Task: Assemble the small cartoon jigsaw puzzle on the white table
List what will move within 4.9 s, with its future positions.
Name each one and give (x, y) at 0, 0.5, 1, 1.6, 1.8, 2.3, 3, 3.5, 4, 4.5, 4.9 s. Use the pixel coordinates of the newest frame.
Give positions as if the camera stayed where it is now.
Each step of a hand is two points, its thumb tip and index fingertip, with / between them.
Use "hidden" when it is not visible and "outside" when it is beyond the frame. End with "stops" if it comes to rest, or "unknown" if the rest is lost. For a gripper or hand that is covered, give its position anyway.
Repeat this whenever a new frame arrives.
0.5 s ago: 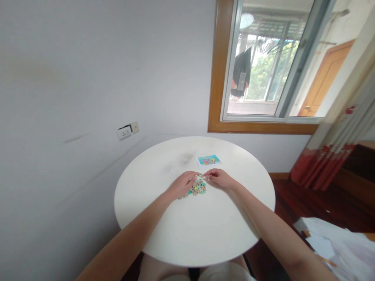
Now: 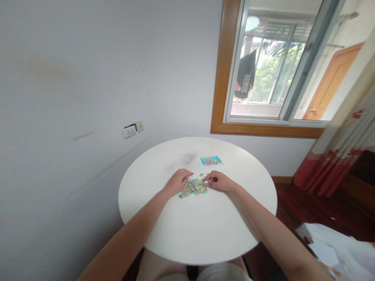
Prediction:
left hand: (189, 177)/(194, 176) (192, 178)/(195, 177) (196, 186)/(196, 183) (194, 181)/(192, 181) (194, 179)/(192, 182) (193, 180)/(192, 182) (192, 178)/(192, 181) (193, 178)/(191, 182) (194, 175)/(192, 180) stops

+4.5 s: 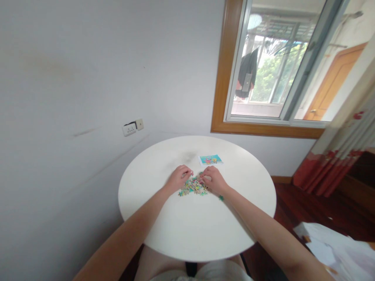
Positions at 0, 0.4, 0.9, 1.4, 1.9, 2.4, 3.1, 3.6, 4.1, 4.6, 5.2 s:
teal jigsaw piece: hidden hidden hidden hidden hidden hidden hidden (205, 175) (216, 171) (219, 170) (222, 170)
right hand: (202, 178)/(200, 179) (205, 179)/(200, 178) (206, 179)/(201, 178) (203, 182)/(200, 182) (201, 192)/(200, 189) (204, 181)/(206, 185) (201, 178)/(203, 184) (203, 176)/(205, 181) (218, 170)/(219, 172) (222, 171)/(219, 170) (199, 175)/(198, 180)

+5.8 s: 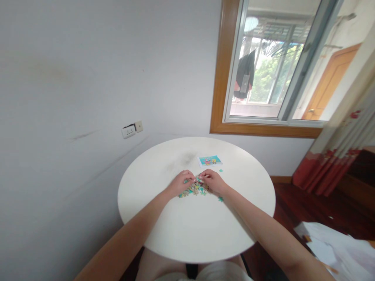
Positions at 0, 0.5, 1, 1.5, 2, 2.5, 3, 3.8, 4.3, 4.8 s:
teal jigsaw piece: (200, 177) (224, 171) stops
teal jigsaw piece: hidden hidden hidden hidden hidden hidden (206, 187) (215, 174) (214, 173) (223, 171)
right hand: (200, 176)/(200, 178) (225, 169)/(226, 172) (224, 171)/(225, 171) (218, 172)/(215, 170) (205, 184)/(203, 182) (206, 182)/(203, 184) (208, 193)/(205, 188) (219, 174)/(216, 175) (218, 173)/(215, 172) (220, 172)/(219, 168)

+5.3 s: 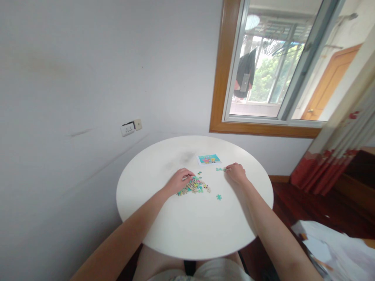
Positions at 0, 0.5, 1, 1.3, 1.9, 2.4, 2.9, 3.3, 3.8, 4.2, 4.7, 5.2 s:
teal jigsaw piece: hidden hidden hidden hidden hidden hidden hidden hidden hidden (195, 185) (196, 179) (224, 170)
right hand: (228, 170)/(226, 169) (223, 173)/(215, 172) (218, 173)/(212, 171) (211, 182)/(206, 182) (210, 186)/(206, 186) (208, 187)/(204, 185) (203, 190)/(200, 186) (206, 185)/(203, 186) (205, 184)/(201, 184) (196, 193)/(194, 189) (197, 182)/(196, 185) (225, 170)/(226, 172)

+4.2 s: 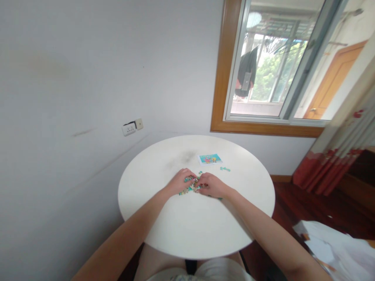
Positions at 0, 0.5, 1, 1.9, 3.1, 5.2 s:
teal jigsaw piece: (196, 185) (197, 179) (225, 170) (224, 171) hidden hidden
teal patterned jigsaw piece: hidden hidden hidden (200, 180) (216, 171) (219, 168)
right hand: (197, 192)/(195, 188) (198, 182)/(197, 184) (226, 170)/(227, 172) (204, 181)/(201, 183) (218, 170)/(216, 172) (222, 166)/(220, 167)

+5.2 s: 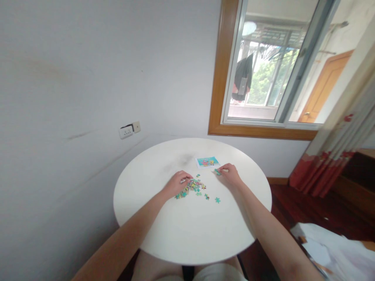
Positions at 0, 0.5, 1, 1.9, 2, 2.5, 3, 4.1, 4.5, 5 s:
green patterned jigsaw piece: hidden hidden hidden hidden hidden (190, 185) (223, 176) stops
right hand: (219, 169)/(218, 170) (219, 168)/(219, 170) (209, 177)/(206, 177) (197, 189)/(193, 186) (195, 191)/(192, 188) (191, 188)/(190, 188) (223, 173)/(225, 176) (202, 185)/(197, 183) (200, 185)/(197, 185) (199, 189)/(197, 188)

